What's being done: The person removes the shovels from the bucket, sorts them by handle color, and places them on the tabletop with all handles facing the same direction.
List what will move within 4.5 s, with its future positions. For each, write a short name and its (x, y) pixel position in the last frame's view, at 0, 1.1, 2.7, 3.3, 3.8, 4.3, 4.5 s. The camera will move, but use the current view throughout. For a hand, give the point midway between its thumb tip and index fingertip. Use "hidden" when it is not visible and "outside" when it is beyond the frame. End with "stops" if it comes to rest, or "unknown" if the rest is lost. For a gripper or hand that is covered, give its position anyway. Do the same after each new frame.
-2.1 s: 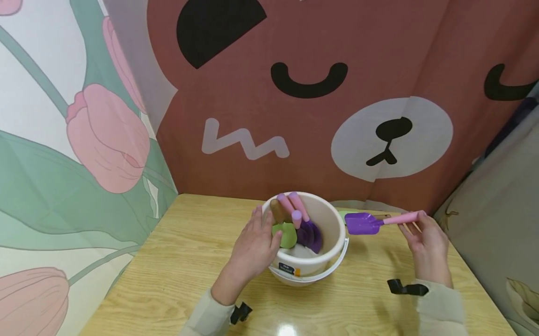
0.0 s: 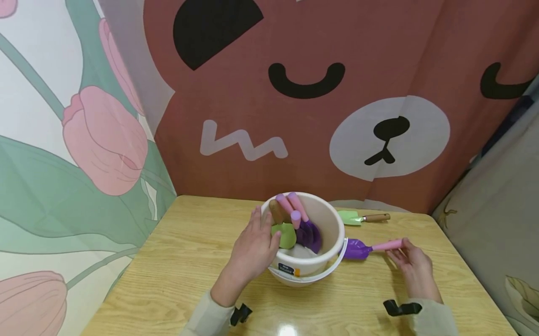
right hand: (407, 238) (407, 239) (430, 236) (420, 225) (412, 218) (401, 212) (393, 210)

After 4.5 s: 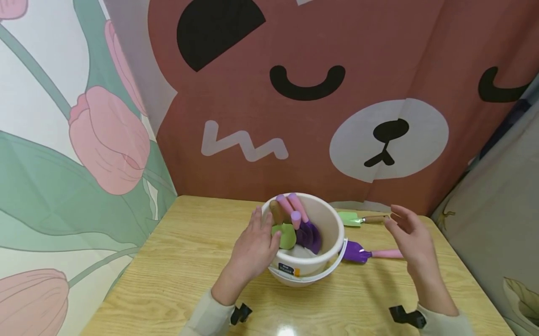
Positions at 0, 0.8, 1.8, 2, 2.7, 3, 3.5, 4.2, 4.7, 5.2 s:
right hand: (392, 211) (363, 204) (325, 206) (323, 206) (312, 206) (306, 208) (301, 210) (294, 213) (296, 217) (299, 209)

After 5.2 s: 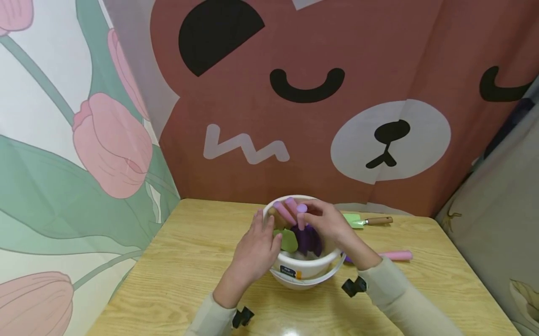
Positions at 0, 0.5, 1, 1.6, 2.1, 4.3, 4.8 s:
square purple shovel with pink handle: (302, 230) (306, 221) (313, 212) (319, 208) (322, 207) hidden hidden
right hand: (300, 211) (310, 197) (324, 185) (339, 175) (350, 175) unknown

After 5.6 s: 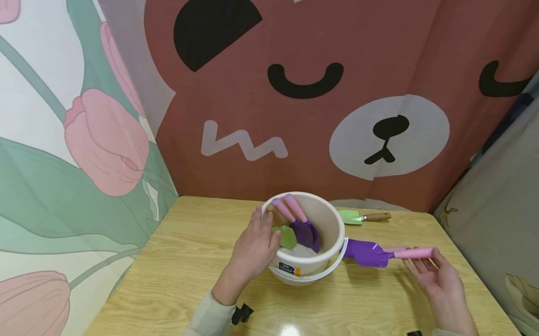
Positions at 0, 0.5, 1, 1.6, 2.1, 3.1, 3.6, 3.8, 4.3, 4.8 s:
square purple shovel with pink handle: (391, 255) (387, 264) (383, 270) (384, 268) (383, 265) (377, 267) (374, 272) stops
right hand: (437, 246) (430, 254) (423, 258) (421, 258) (418, 259) (424, 263) unknown

